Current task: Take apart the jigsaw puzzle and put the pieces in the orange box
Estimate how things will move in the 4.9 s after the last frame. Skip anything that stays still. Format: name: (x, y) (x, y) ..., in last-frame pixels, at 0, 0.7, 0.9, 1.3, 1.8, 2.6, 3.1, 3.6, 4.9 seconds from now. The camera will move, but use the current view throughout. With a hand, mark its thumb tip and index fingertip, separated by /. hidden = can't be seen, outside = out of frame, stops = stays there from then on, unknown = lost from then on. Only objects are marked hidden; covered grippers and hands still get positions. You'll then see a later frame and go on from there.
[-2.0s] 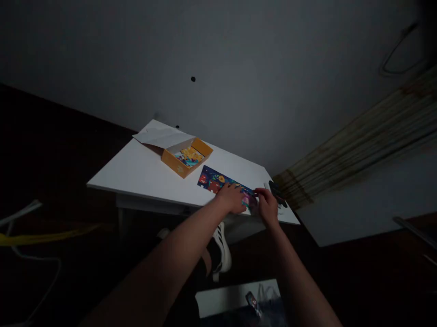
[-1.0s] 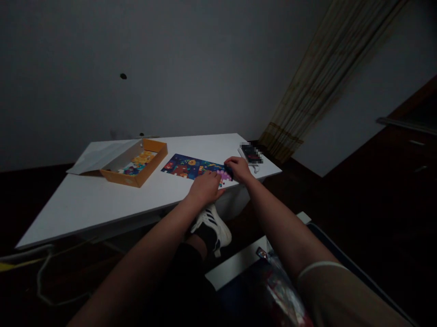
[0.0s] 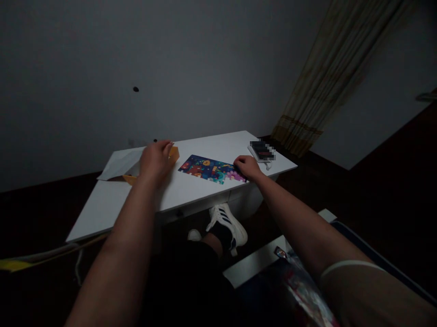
left hand: (171, 144)/(172, 144) (228, 184)/(228, 171) (226, 194)/(228, 176) (228, 190)/(224, 184) (229, 188)/(224, 185) (219, 168)/(220, 175) (155, 148)/(157, 151) (198, 168)/(197, 164) unknown
right hand: (236, 163)/(233, 166) (228, 170)/(225, 168) (230, 166)/(228, 168) (226, 171)/(226, 168) (225, 171)/(226, 166) (226, 171)/(226, 167) (226, 171)/(227, 168) (226, 170)/(228, 166) (230, 163)/(230, 166)

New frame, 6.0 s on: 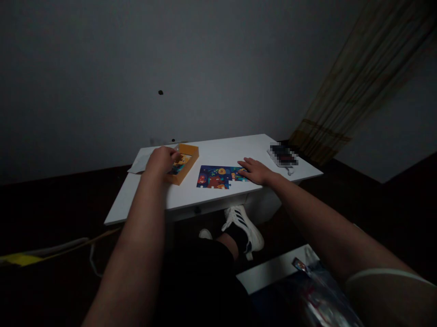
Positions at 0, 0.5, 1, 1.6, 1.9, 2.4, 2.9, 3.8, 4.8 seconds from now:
brown puzzle piece: (214, 183) (214, 183) (214, 183) (214, 183) (214, 183) (214, 183) (214, 183) hidden (174, 156)
left hand: (178, 155)/(179, 157) (195, 156)/(194, 148) (233, 195)/(230, 182) (228, 195)/(230, 184) (229, 191)/(229, 184) (199, 154)/(200, 157) (188, 158)/(190, 154) (220, 200)/(219, 187) (180, 155)/(180, 158)

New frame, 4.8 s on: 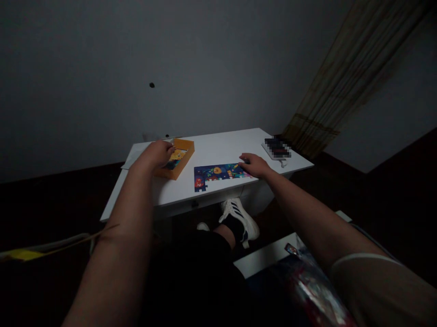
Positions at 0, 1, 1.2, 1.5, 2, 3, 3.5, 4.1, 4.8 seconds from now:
blue and red puzzle piece: (199, 183) hidden hidden hidden hidden (175, 154) (167, 154) hidden hidden
left hand: (175, 150)/(176, 152) (205, 198)/(209, 181) (204, 197)/(208, 183) (204, 195)/(205, 187) (204, 181)/(200, 181) (179, 145)/(180, 148) (168, 157)/(167, 153) (171, 162)/(174, 156) (194, 161)/(199, 157)

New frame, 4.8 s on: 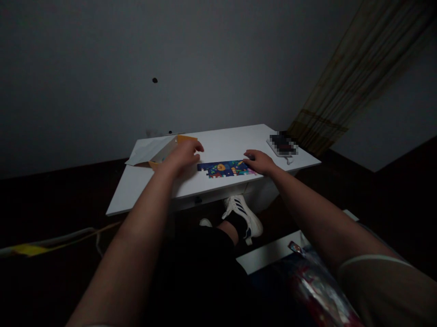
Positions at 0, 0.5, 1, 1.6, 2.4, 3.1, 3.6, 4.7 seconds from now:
dark blue corner puzzle piece: (202, 166) (205, 166) (203, 164) (195, 147) hidden hidden hidden hidden
dark blue puzzle pieces: (212, 168) (212, 168) (212, 168) (212, 168) (212, 168) (215, 164) (210, 152) (215, 167)
left hand: (197, 158)/(202, 154) (200, 172)/(207, 163) (201, 169)/(207, 164) (193, 152)/(198, 148) (199, 155)/(204, 150) (213, 168)/(218, 160) (206, 157)/(215, 152) (213, 178)/(214, 174)

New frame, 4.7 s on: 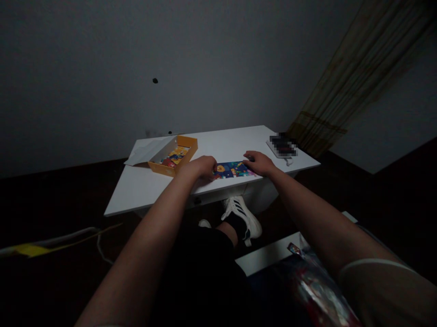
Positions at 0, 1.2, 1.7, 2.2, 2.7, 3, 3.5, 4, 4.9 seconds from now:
dark blue puzzle pieces: (214, 168) (175, 148) hidden hidden hidden hidden hidden hidden hidden
blue and orange puzzle piece: (221, 168) (221, 168) (221, 168) (224, 168) (224, 168) (225, 168) (226, 168) (225, 168) (213, 155)
left hand: (212, 179)/(214, 175) (179, 151)/(180, 149) (178, 148)/(182, 139) (226, 175)/(226, 163) (227, 178)/(228, 164) (227, 178)/(228, 162) (225, 177)/(230, 161) (223, 177)/(228, 169) (213, 161)/(219, 158)

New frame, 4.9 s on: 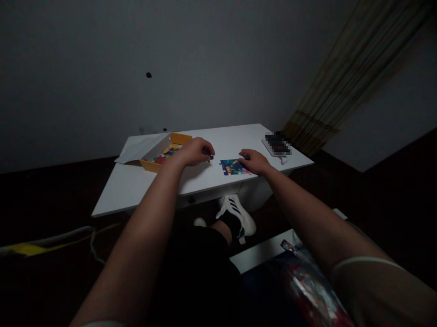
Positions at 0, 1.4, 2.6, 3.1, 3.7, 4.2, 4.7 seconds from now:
blue cartoon jigsaw puzzle: (236, 167) (233, 167) (216, 169) stops
blue and green puzzle piece: (225, 166) (224, 166) (206, 165) (187, 135) (162, 138) hidden hidden
left hand: (208, 159)/(214, 157) (212, 158)/(216, 153) (203, 170)/(210, 160) (188, 140)/(193, 135) (168, 140)/(165, 137) (174, 143)/(175, 135) (205, 157)/(208, 151)
right hand: (239, 160)/(238, 155) (238, 159)/(237, 155) (218, 160)/(217, 159) stops

